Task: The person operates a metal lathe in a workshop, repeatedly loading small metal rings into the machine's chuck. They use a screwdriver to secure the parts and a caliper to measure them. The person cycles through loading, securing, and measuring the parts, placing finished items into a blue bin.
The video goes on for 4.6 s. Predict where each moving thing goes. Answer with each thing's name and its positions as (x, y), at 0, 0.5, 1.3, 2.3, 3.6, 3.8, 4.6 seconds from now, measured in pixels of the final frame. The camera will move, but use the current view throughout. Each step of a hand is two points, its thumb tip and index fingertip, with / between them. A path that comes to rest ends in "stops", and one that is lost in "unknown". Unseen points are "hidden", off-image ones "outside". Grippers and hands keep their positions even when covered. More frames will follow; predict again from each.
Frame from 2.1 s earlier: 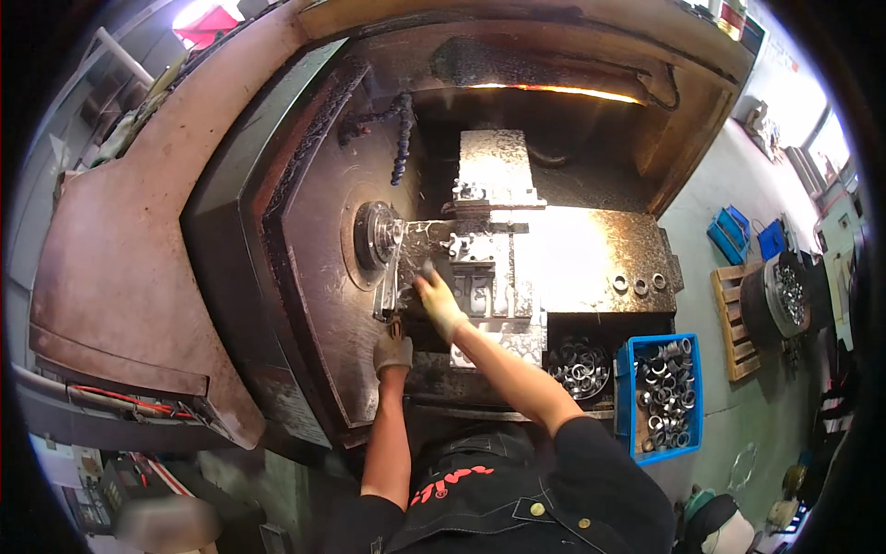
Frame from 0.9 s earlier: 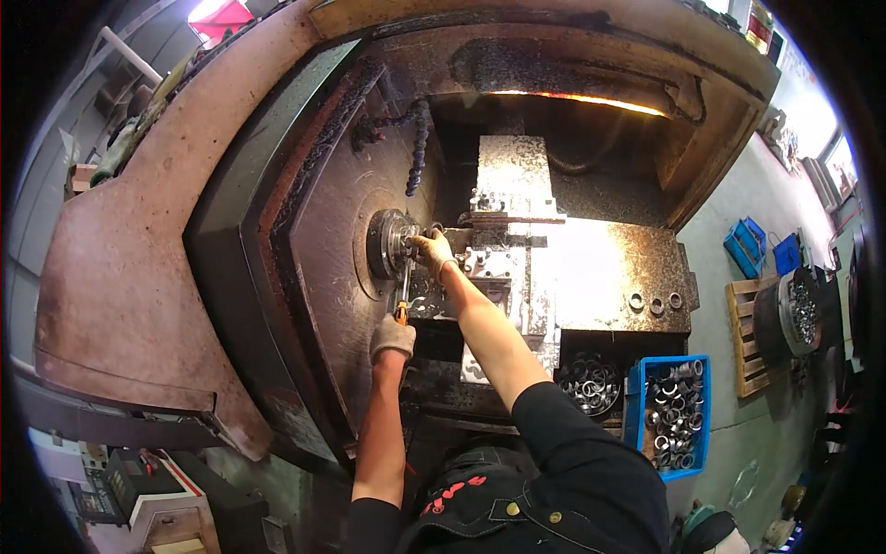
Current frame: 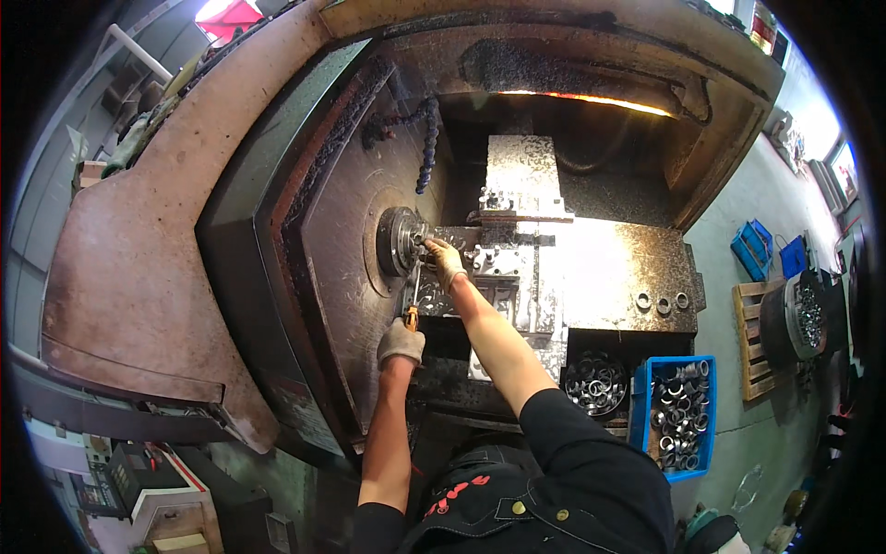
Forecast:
orange-handled screwdriver: (414, 302) (415, 298) (425, 409) (237, 458) (248, 421) (273, 468) (432, 492)
small metal ring: (431, 255) (431, 256) (424, 244) (418, 241) (410, 281) (410, 281) hidden
small metal ring: hidden hidden hidden hidden (373, 479) (388, 493) (607, 485)
dark sliding lathe door with orange grid window: (260, 312) (260, 312) (260, 312) (260, 312) (271, 369) (282, 376) (472, 439)
left hand: (414, 331)/(408, 325) (414, 326)/(406, 323) (428, 435)/(421, 421) (238, 460)/(223, 436) (252, 440)/(243, 420) (289, 476)/(262, 445) (453, 509)/(453, 484)
right hand: (429, 238)/(425, 239) (427, 242)/(428, 242) (420, 242)/(421, 240) (421, 242)/(423, 239) (371, 476)/(368, 450) (383, 482)/(381, 454) (594, 473)/(598, 451)

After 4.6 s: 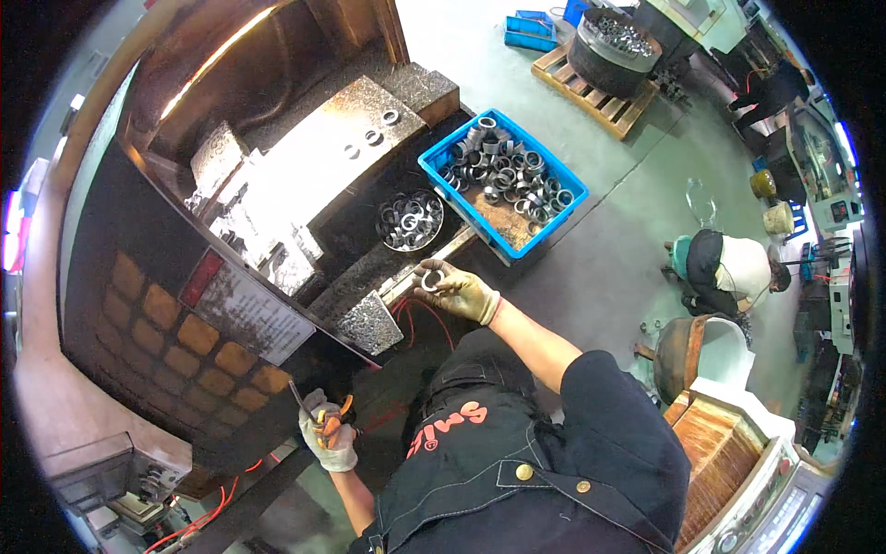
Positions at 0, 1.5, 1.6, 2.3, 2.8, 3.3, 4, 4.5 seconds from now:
orange-handled screwdriver: (307, 413) (339, 410) (338, 400) (457, 521) outside (524, 532) (546, 502) (541, 513)
small metal ring: (432, 280) (415, 302) (414, 312) (478, 551) outside outside hidden hidden
dark sliding lathe door with orange grid window: (187, 325) (198, 303) (198, 303) (198, 303) hidden hidden hidden hidden
left hand: (343, 415)/(318, 394) (349, 434)/(349, 418) (352, 429)/(355, 411) (438, 520)/(457, 526) (455, 553)/outside (495, 533)/(513, 535) (522, 505)/(540, 505) (518, 516)/(532, 519)
right hand: (439, 284)/(425, 265) (420, 302)/(413, 292) (433, 314)/(431, 302) outside/(474, 543) outside outside outside outside

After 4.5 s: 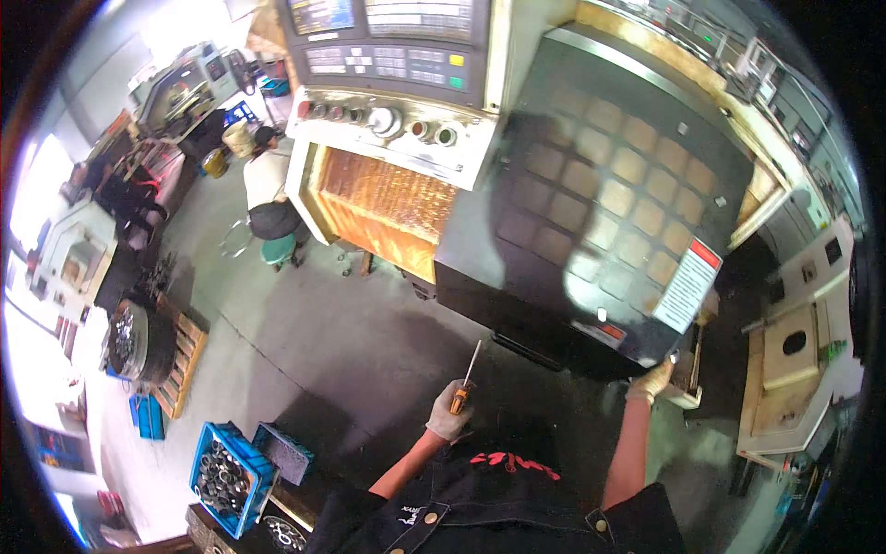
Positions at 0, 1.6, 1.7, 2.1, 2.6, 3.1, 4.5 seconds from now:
orange-handled screwdriver: (465, 381) (659, 404) (593, 370) (495, 353) (527, 390) (524, 369) (486, 385)
small metal ring: hidden (637, 339) (630, 333) (624, 329) (626, 329) hidden (613, 316)
gray sliding lathe door with grid window and black handle: (602, 208) (571, 211) (567, 197) (578, 176) stops
left hand: (475, 406)/(476, 387) (610, 438)/(631, 406) (584, 410)/(598, 377) (499, 394)/(501, 364) (522, 416)/(523, 400) (530, 395)/(525, 379) (494, 412)/(490, 397)
right hand: (675, 356)/(669, 342) (629, 338)/(626, 331) (625, 335)/(622, 330) (617, 329)/(615, 325) (618, 331)/(615, 327) (614, 333)/(618, 320) (609, 320)/(605, 314)

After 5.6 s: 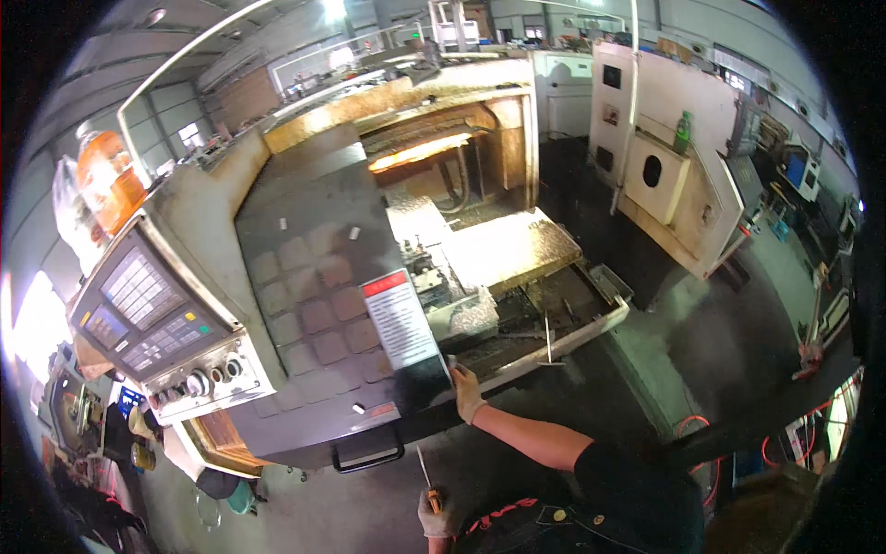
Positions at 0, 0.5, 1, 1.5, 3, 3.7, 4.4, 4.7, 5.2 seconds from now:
orange-handled screwdriver: (429, 486) (423, 482) (403, 402) (380, 371) (367, 310) (319, 436) (246, 406) (247, 403) (254, 424)
small metal ring: (451, 361) (402, 387) (400, 325) hidden (365, 281) (366, 276) (367, 278) (364, 276) (359, 275)
small metal ring: hidden hidden (363, 268) (363, 268) hidden hidden hidden hidden (369, 386)
gray sliding lathe door with grid window and black handle: (332, 298) (299, 317) (277, 283) stops
left hand: (450, 497)/(440, 490) (443, 493)/(432, 486) (419, 417)/(408, 410) (385, 380)/(383, 380) (374, 320)/(362, 331) (348, 431)/(333, 420) (249, 424)/(246, 405) (249, 416)/(246, 399) (260, 420)/(237, 405)
right hand: (451, 365)/(445, 366) (399, 394)/(397, 391) (393, 332)/(385, 335) (365, 291)/(366, 294) (361, 280)/(361, 281) (362, 274)/(364, 273) (362, 280)/(365, 273) (361, 277)/(364, 269) (378, 405)/(365, 400)

